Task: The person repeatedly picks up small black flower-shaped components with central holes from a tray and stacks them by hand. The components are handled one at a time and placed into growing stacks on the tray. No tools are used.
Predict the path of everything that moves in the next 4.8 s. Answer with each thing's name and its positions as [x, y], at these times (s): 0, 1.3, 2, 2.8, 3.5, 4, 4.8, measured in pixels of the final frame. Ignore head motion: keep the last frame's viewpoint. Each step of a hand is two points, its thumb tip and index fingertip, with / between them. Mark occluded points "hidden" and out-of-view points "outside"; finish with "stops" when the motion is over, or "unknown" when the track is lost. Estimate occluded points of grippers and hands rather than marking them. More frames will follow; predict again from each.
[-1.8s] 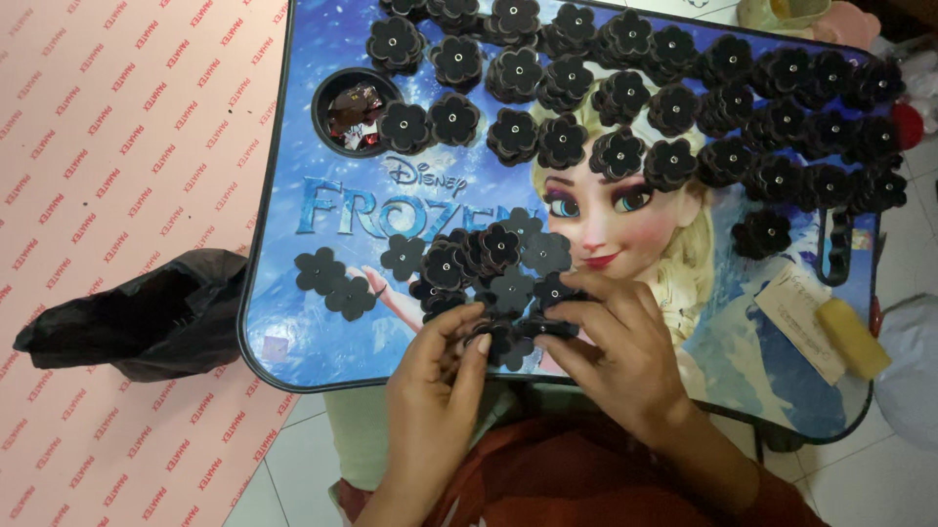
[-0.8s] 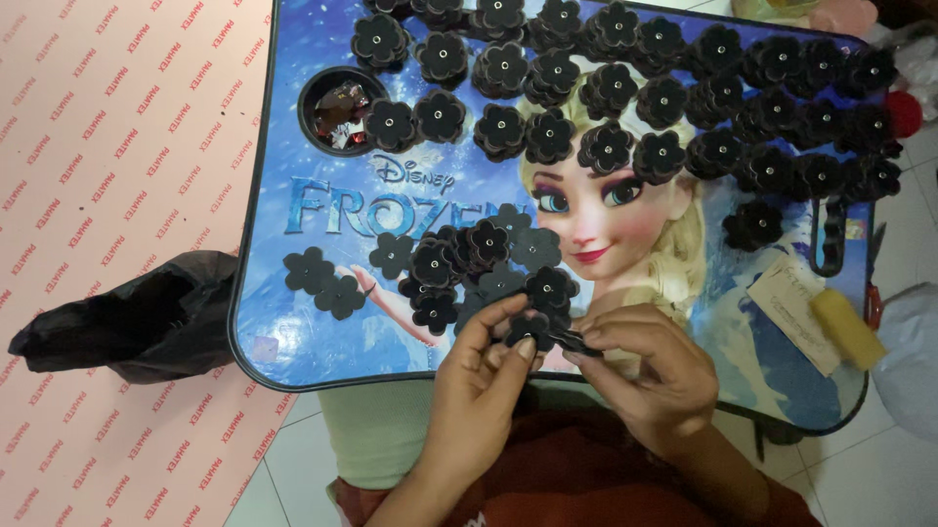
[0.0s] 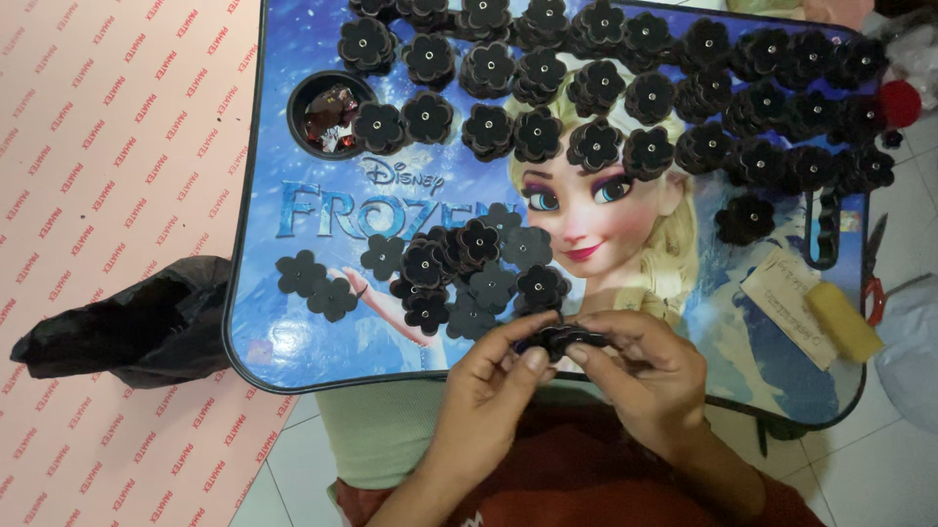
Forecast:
stack of black flower pieces: [548, 341] [526, 364] [568, 366] [533, 354] [526, 362] [448, 349] [479, 350]
black flower piece: [541, 285] [541, 285] [541, 285] [541, 285] [541, 285] [537, 295] [589, 300]
left hand: [541, 354]/[551, 320] [548, 371]/[551, 346] [538, 374]/[553, 350] [501, 343]/[527, 302] [519, 350]/[541, 322] [418, 327]/[444, 298] [487, 341]/[492, 309]
right hand: [580, 357]/[585, 325] [595, 359]/[604, 337] [595, 371]/[595, 353] [567, 371]/[567, 351] [556, 364]/[557, 342] [539, 302]/[556, 278] [600, 302]/[598, 275]

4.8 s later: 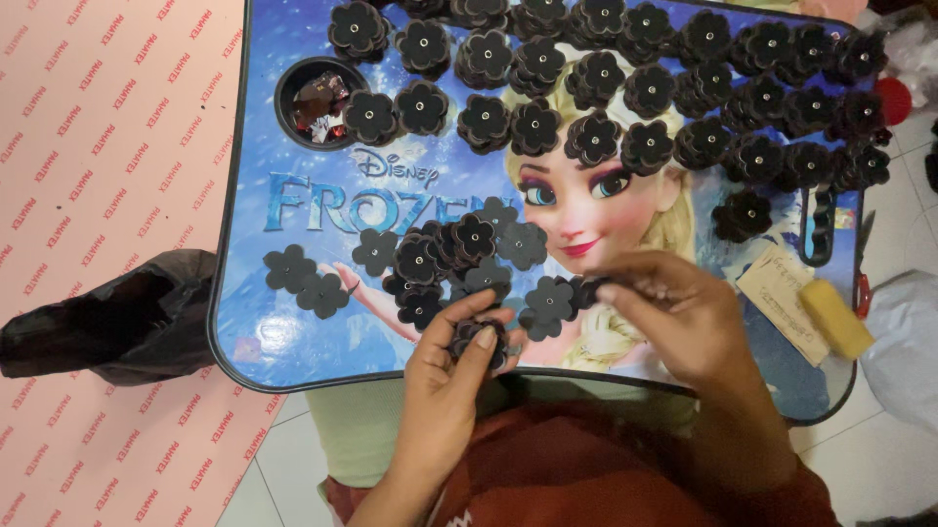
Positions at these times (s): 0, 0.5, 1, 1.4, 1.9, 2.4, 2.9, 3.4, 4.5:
stack of black flower pieces: [478, 343] [478, 340] [472, 337] [478, 336] [481, 346] [508, 352] [488, 384] [499, 359] [523, 371]
black flower piece: [542, 315] [537, 312] [532, 320] [527, 331] [521, 344] [553, 357] hidden hidden hidden
left hand: [487, 333]/[491, 300] [485, 336]/[484, 295] [479, 331]/[477, 289] [461, 325]/[476, 289] [460, 335]/[481, 291] [485, 347]/[511, 305] [463, 332]/[511, 328] [459, 333]/[503, 307] [515, 346]/[528, 302]
right hand: [603, 294]/[601, 266] [561, 317]/[547, 292] [550, 343]/[529, 313] [559, 396]/[531, 361] [548, 360]/[533, 331] [546, 373]/[551, 342] [592, 315]/[592, 273] [584, 318]/[588, 274] [529, 421]/[541, 328]

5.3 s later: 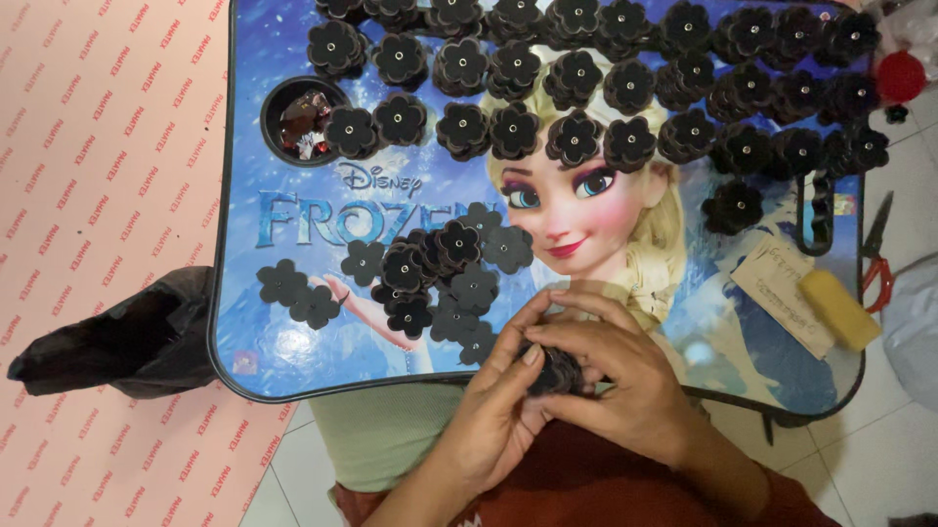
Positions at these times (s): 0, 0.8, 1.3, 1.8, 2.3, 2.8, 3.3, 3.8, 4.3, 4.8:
stack of black flower pieces: [555, 372] [588, 373] [597, 349] [597, 313] [676, 221] [662, 225] [662, 206] stops
black flower piece: [507, 249] [507, 249] [507, 249] [507, 249] [507, 249] [507, 249] [507, 249] [507, 249] [507, 249] [519, 267]
left hand: [533, 355]/[546, 299] [598, 397]/[590, 325] [583, 371]/[594, 312] [595, 332]/[581, 301] [678, 231]/[669, 189] [647, 225]/[644, 187] [619, 274]/[636, 220] [432, 282]/[430, 238] [364, 300]/[328, 251] [465, 303]/[452, 254]
right hand: [542, 404]/[535, 325] [599, 389]/[611, 340] [602, 375]/[620, 311] [635, 365]/[671, 325] [636, 385]/[633, 344] [630, 394]/[619, 354] [632, 389]/[624, 347] [623, 352]/[619, 319] [485, 271]/[485, 217] [528, 281]/[540, 262]

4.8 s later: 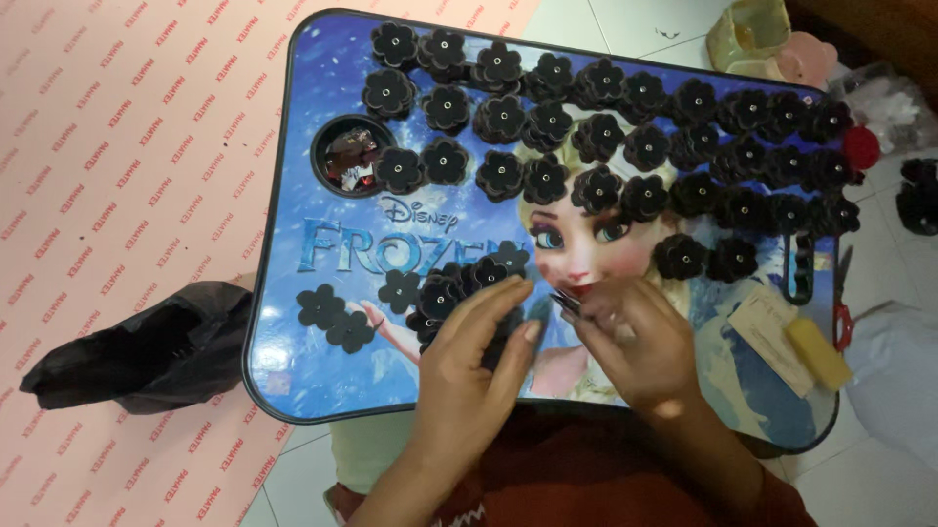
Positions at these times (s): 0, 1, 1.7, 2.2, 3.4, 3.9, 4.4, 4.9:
stack of black flower pieces: hidden [463, 353] [439, 354] [485, 352] [427, 360] [491, 372] [503, 379] [508, 371]
black flower piece: hidden [504, 263] [519, 290] [514, 367] hidden hidden hidden hidden
black flower piece: hidden [503, 320] [503, 320] hidden [515, 326] [530, 369] [523, 364] hidden
left hand: [530, 332]/[520, 290] [478, 348]/[477, 306] [446, 342]/[451, 311] [443, 326]/[491, 294] [410, 344]/[418, 309] [487, 357]/[503, 323] [468, 346]/[518, 323] [471, 341]/[517, 316]
right hand: [573, 314]/[586, 299] [516, 294]/[509, 251] [520, 299]/[522, 276] [531, 352]/[522, 330] [522, 341]/[528, 311] [558, 379]/[558, 363] [552, 378]/[557, 363] [533, 401]/[541, 379]

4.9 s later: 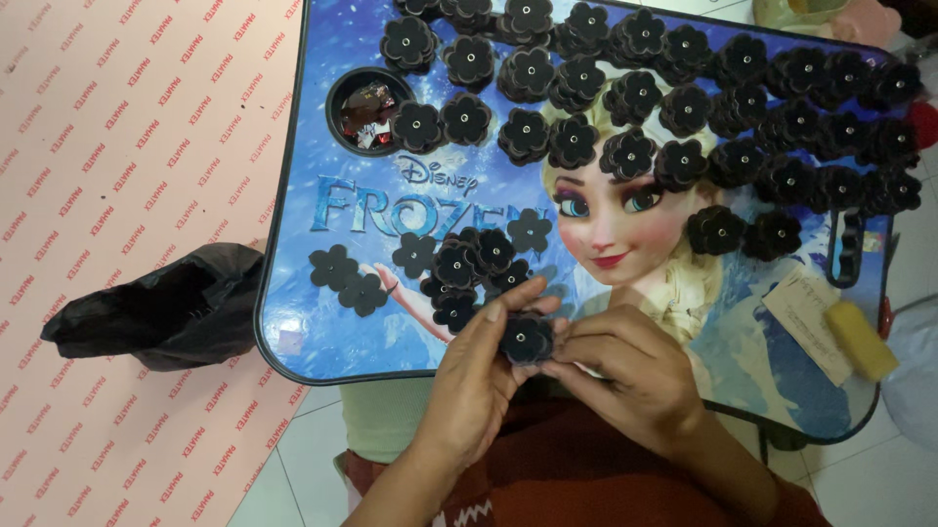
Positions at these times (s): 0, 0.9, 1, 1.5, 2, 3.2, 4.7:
stack of black flower pieces: [526, 338] [434, 326] [436, 326] [467, 334] [488, 335] [529, 321] [537, 344]
black flower piece: [528, 230] [528, 230] [528, 230] [530, 231] [545, 236] [547, 330] hidden
left hand: [490, 306]/[538, 284] [420, 310]/[433, 278] [422, 309]/[438, 279] [468, 347]/[471, 283] [462, 314]/[488, 274] [496, 331]/[505, 272] [569, 370]/[545, 296]
right hand: [550, 368]/[561, 346] [534, 352]/[549, 340] [545, 346]/[555, 337] [541, 235]/[546, 201] [535, 258]/[542, 205] [539, 351]/[548, 308] [582, 338]/[580, 308]

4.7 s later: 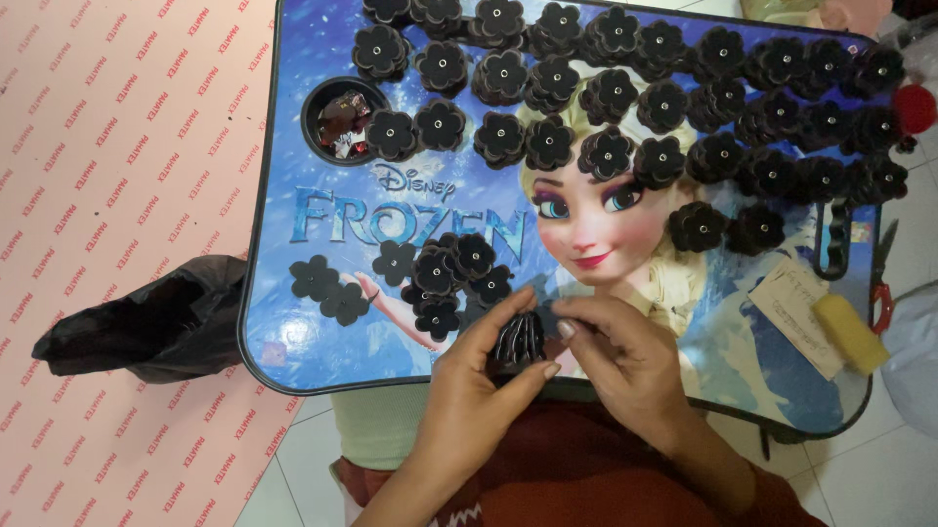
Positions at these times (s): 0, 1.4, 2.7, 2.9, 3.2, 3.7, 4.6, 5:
stack of black flower pieces: [519, 343] [534, 352] [632, 227] [633, 225] [632, 227] [633, 217] stops
black flower piece: hidden hidden [465, 270] [465, 270] [465, 270] [449, 274] [415, 280] [486, 300]
left hand: [551, 368]/[526, 294] [528, 338]/[542, 285] [647, 230]/[609, 202] [643, 247]/[611, 195] [629, 258]/[612, 196] [475, 285]/[468, 258] [433, 296]/[405, 257] [480, 324]/[489, 268]
right hand: [566, 335]/[563, 305] [542, 400]/[566, 327] [603, 381]/[624, 338] [603, 380]/[621, 340] [604, 377]/[617, 338] [571, 355]/[578, 322] [525, 291]/[510, 251] [518, 336]/[490, 276]

